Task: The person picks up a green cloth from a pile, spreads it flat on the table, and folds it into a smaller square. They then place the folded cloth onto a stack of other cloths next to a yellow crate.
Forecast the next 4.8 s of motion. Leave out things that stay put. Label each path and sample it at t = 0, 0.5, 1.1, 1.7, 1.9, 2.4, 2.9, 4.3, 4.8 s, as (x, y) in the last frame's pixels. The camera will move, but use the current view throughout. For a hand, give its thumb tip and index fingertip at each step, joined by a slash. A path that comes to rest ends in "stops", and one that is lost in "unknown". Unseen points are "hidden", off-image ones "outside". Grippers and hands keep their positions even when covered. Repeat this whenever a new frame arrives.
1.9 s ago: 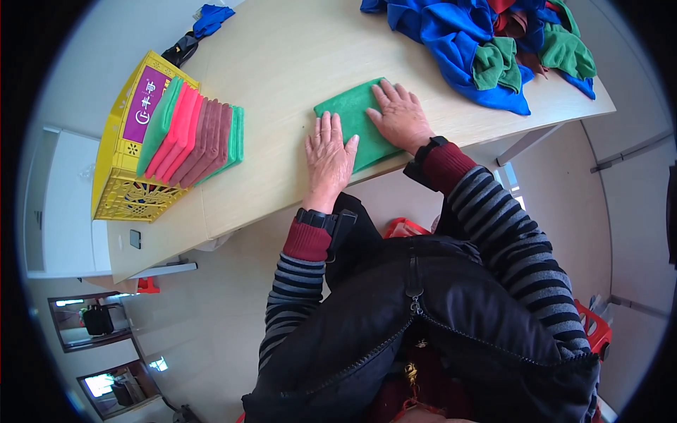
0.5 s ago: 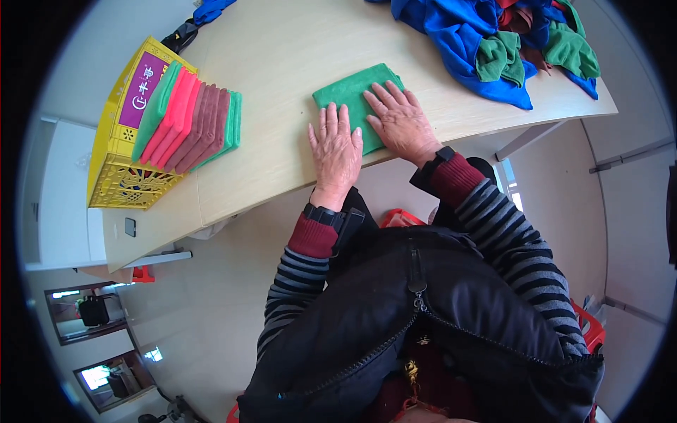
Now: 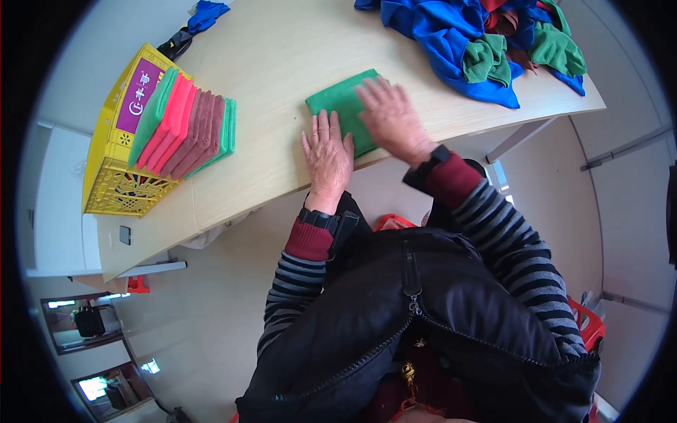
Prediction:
right hand: (362, 115)/(361, 89) (371, 120)/(371, 94) (346, 110)/(348, 86) (372, 132)/(375, 106) (369, 112)/(370, 89) (360, 112)/(365, 85) (357, 115)/(368, 87) (361, 111)/(369, 83) (374, 107)/(387, 76)

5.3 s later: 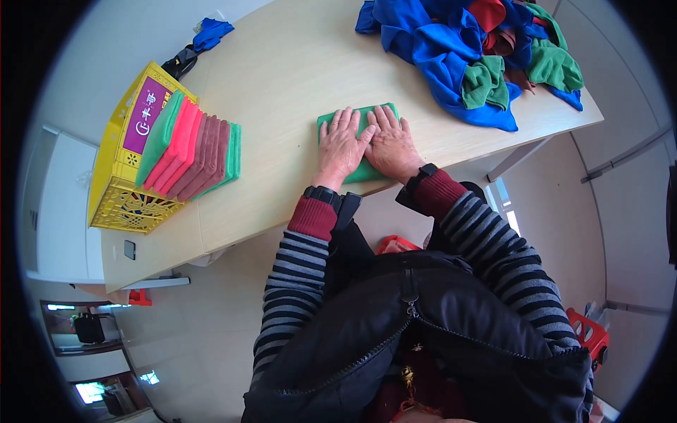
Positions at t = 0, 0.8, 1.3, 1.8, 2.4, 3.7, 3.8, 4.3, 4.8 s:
green cloth: (361, 144) (361, 144) (361, 144) (361, 144) (361, 144) (361, 144) (361, 144) (349, 166) (342, 176)
left hand: (374, 130)/(354, 111) (364, 147)/(349, 128) (353, 153)/(336, 133) (363, 139)/(345, 120) (367, 143)/(347, 124) (370, 150)/(348, 130) (370, 155)/(349, 133) (352, 199)/(371, 201) (338, 195)/(350, 196)

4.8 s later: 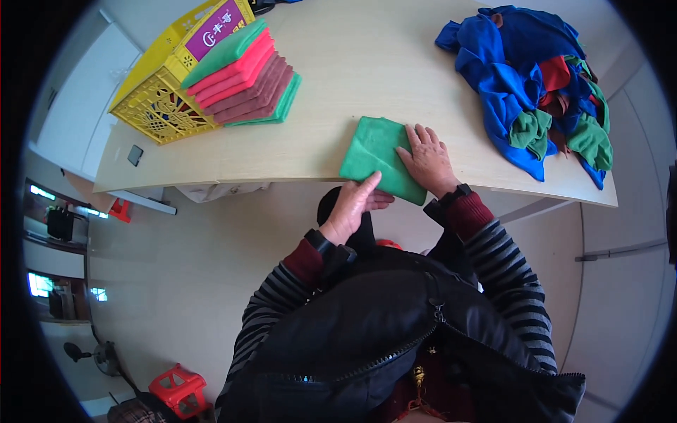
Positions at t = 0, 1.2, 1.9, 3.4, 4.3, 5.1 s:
green cloth: (387, 158) (384, 142) (384, 141) (384, 141) (398, 141) (404, 141)
left hand: (377, 172)/(384, 180) (371, 140)/(359, 117) unknown
right hand: (401, 150)/(411, 126) (386, 139)/(395, 116) (400, 138)/(409, 117) (387, 138)/(394, 113) (407, 134)/(412, 115) (402, 139)/(418, 117)

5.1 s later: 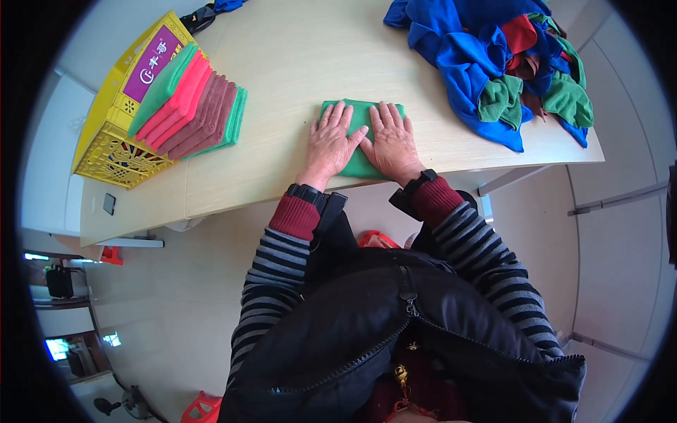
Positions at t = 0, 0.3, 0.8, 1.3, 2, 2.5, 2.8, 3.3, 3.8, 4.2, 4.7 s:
green cloth: (362, 139) (362, 139) (362, 139) (362, 139) (362, 139) (339, 168) (304, 182) (140, 50) (160, 70) (155, 80) (155, 80)
left hand: (366, 130)/(349, 106) (361, 130)/(341, 106) (348, 132)/(337, 110) (338, 127)/(325, 107) (334, 161)/(327, 149) (325, 186)/(338, 181) (285, 187)/(287, 174) (119, 63)/(128, 56) (127, 88)/(137, 84) (128, 128)/(134, 123) (326, 154)/(325, 156)
right hand: (361, 135)/(375, 107) (372, 133)/(392, 107) (352, 135)/(368, 109) (364, 130)/(376, 106) (367, 128)/(377, 102) (344, 158)/(352, 130) (363, 150)/(368, 129) (381, 151)/(383, 128) (380, 152)/(382, 129) (399, 150)/(394, 134) (502, 117)/(506, 117)

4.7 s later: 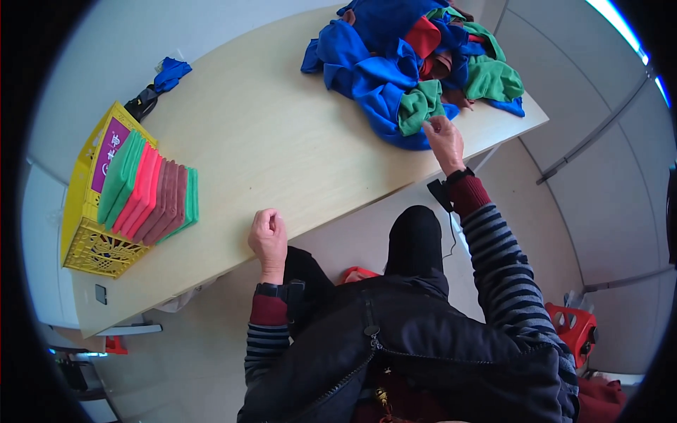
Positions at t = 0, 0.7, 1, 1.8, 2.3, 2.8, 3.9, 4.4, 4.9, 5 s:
green cloth: (421, 107) (447, 50) (347, 47) (296, 175) (292, 176) (285, 172) (288, 142) (244, 120) (285, 162) (284, 162)
left hand: (274, 212)/(274, 214) (274, 216)/(274, 218) (273, 214)/(271, 214) (244, 198)/(233, 190) (268, 204)/(254, 202) (319, 194)/(299, 174) (170, 127)/(169, 127) (192, 183)/(191, 168) (321, 222)/(320, 221) (317, 218)/(317, 218)
right hand: (423, 123)/(428, 122) (463, 3)/(448, 0) outside (362, 122)/(357, 125) (354, 130)/(344, 127) (334, 130)/(333, 126) (368, 29)/(360, 32) (338, 54)/(331, 53) (340, 199)/(332, 190) (343, 217)/(331, 202)

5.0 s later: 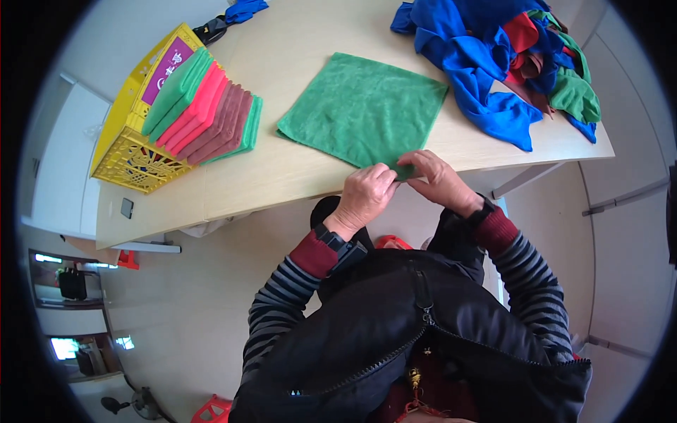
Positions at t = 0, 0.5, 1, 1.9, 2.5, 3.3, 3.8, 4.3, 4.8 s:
green cloth: (364, 111) (364, 113) (368, 110) (363, 128) stops
left hand: (385, 176)/(385, 176) (284, 128)/(276, 129) (288, 129)/(282, 126) (296, 183)/(293, 177) (292, 178)/(287, 172) (335, 130)/(324, 109) (333, 115)/(323, 97) (362, 99)/(352, 88) (343, 89)/(328, 77)
right hand: (411, 182)/(403, 165) (407, 185)/(400, 171) (419, 175)/(413, 167) (454, 164)/(449, 156) (370, 156)/(370, 129) (394, 117)/(400, 94) (398, 98)/(406, 77) (364, 103)/(359, 80) (388, 88)/(388, 68)

